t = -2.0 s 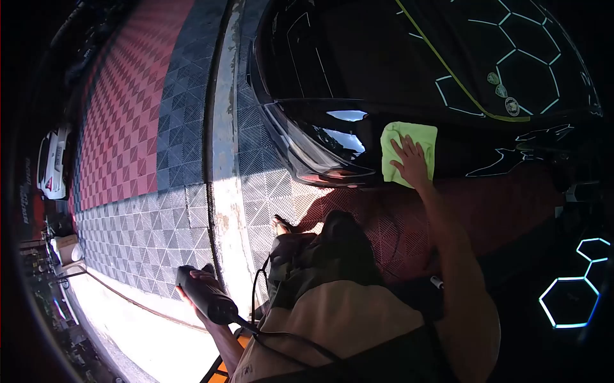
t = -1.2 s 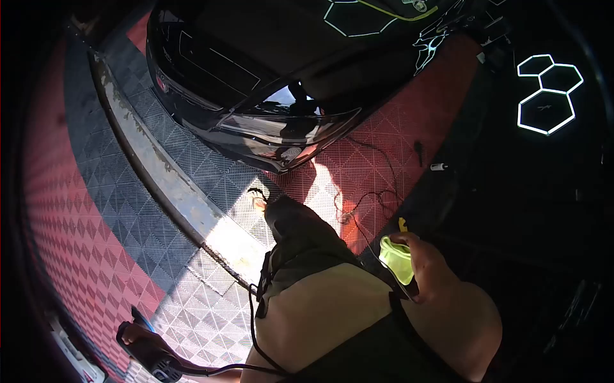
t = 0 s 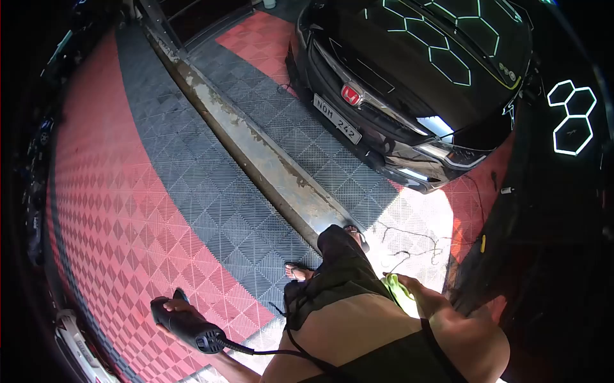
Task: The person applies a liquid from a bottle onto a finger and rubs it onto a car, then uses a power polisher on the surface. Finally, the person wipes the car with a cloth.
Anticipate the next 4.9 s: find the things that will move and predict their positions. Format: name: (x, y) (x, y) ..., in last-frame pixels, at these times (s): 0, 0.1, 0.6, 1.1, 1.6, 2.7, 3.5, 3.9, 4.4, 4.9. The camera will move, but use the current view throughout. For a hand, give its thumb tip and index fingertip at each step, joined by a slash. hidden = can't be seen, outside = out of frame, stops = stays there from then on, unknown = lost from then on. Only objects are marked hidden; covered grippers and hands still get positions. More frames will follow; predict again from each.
black power polisher with cord: (186, 325) (156, 303) (92, 216) (74, 157) (81, 83) (99, 25) outside outside outside outside
yellow-green microfiber cloth: (401, 294) (381, 299) (301, 242) (233, 221) (164, 168) (105, 45) outside outside outside outside
left hand: (164, 320)/(175, 300) (142, 291)/(155, 275) (85, 190)/(99, 181) (64, 154)/(73, 145) (73, 83)/(82, 75) (95, 23)/(99, 18) outside outside outside outside
right hand: (387, 265)/(382, 269) (370, 266)/(364, 268) (303, 219)/(297, 217) (228, 195)/(233, 206) (169, 149)/(171, 159) (110, 38)/(113, 43) outside outside outside outside

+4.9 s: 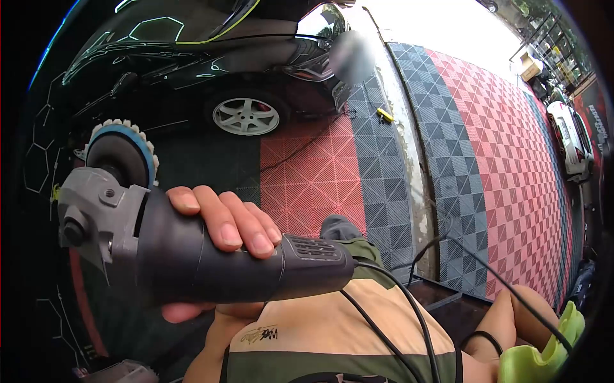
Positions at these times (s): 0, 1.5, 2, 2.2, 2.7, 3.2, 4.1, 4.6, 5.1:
black power polisher with cord: (197, 251) (338, 141) (339, 170) (340, 170) (334, 149) stops
yellow-green microfiber cloth: (542, 356) (262, 203) (299, 187) (308, 187) (327, 170) (289, 94) (219, 43) (241, 69) (346, 44)
left hand: (179, 337)/(183, 193) (337, 160)/(334, 148) (335, 181)/(334, 171) (337, 179)/(336, 170) (289, 157)/(286, 153) (265, 110)/(274, 121) (196, 49)/(194, 49) (211, 61)/(212, 65) (209, 176)/(216, 185)

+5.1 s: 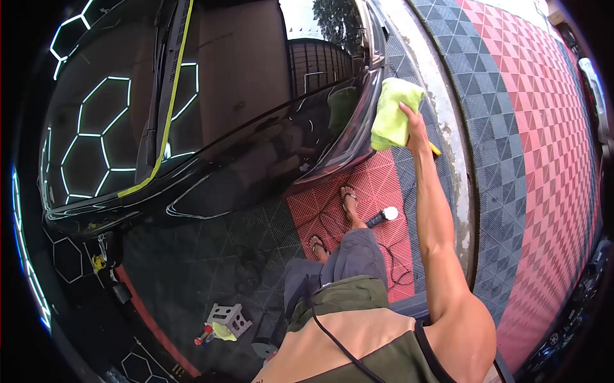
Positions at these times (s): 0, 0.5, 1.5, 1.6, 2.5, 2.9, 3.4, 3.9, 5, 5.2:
yellow-green microfiber cloth: (395, 114) (299, 127) (287, 235) (328, 206) (307, 222) (216, 201) (274, 267) (314, 134) (192, 223) (233, 262)
left hand: (276, 346)/(286, 350) (270, 357)/(278, 356) (258, 345)/(260, 343) (260, 348)/(261, 347) (260, 348)/(263, 346) (250, 339)/(250, 336) (232, 297)/(239, 286) (254, 318)/(256, 318) (281, 353)/(285, 350) (284, 364)/(288, 361)
right hand: (398, 104)/(391, 102) (288, 160)/(280, 134) (314, 215)/(308, 213) (353, 198)/(345, 191) (333, 213)/(321, 208) (223, 231)/(221, 221) (284, 266)/(276, 254) (290, 152)/(298, 125) (185, 236)/(183, 226) (241, 240)/(241, 239)

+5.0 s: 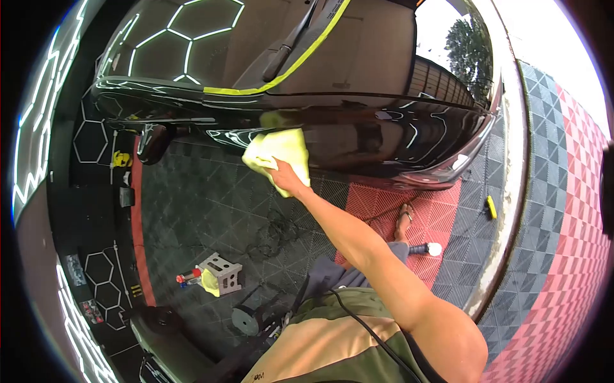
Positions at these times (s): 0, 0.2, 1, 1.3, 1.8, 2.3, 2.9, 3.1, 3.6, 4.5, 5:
yellow-green microfiber cloth: (278, 159) (301, 220) (262, 106) (190, 204) (285, 127) (206, 128) (246, 147) (237, 157) (245, 112) (343, 129) (368, 147)
left hand: (286, 337)/(289, 335) (279, 348)/(283, 346) (306, 340)/(309, 337) (294, 319)/(298, 316) (334, 276)/(333, 277) (369, 263)/(352, 266) (364, 262)/(348, 265) (366, 263)/(351, 266) (365, 261)/(350, 264) (341, 307)/(346, 305) (350, 316)/(361, 312)
right hand: (263, 167)/(264, 158) (328, 203)/(323, 202) (241, 118)/(239, 98) (189, 181)/(194, 185) (305, 157)/(286, 145) (218, 139)/(204, 142) (260, 150)/(258, 151) (249, 163)/(245, 158) (265, 119)/(259, 111) (324, 144)/(334, 127) (374, 122)/(373, 132)

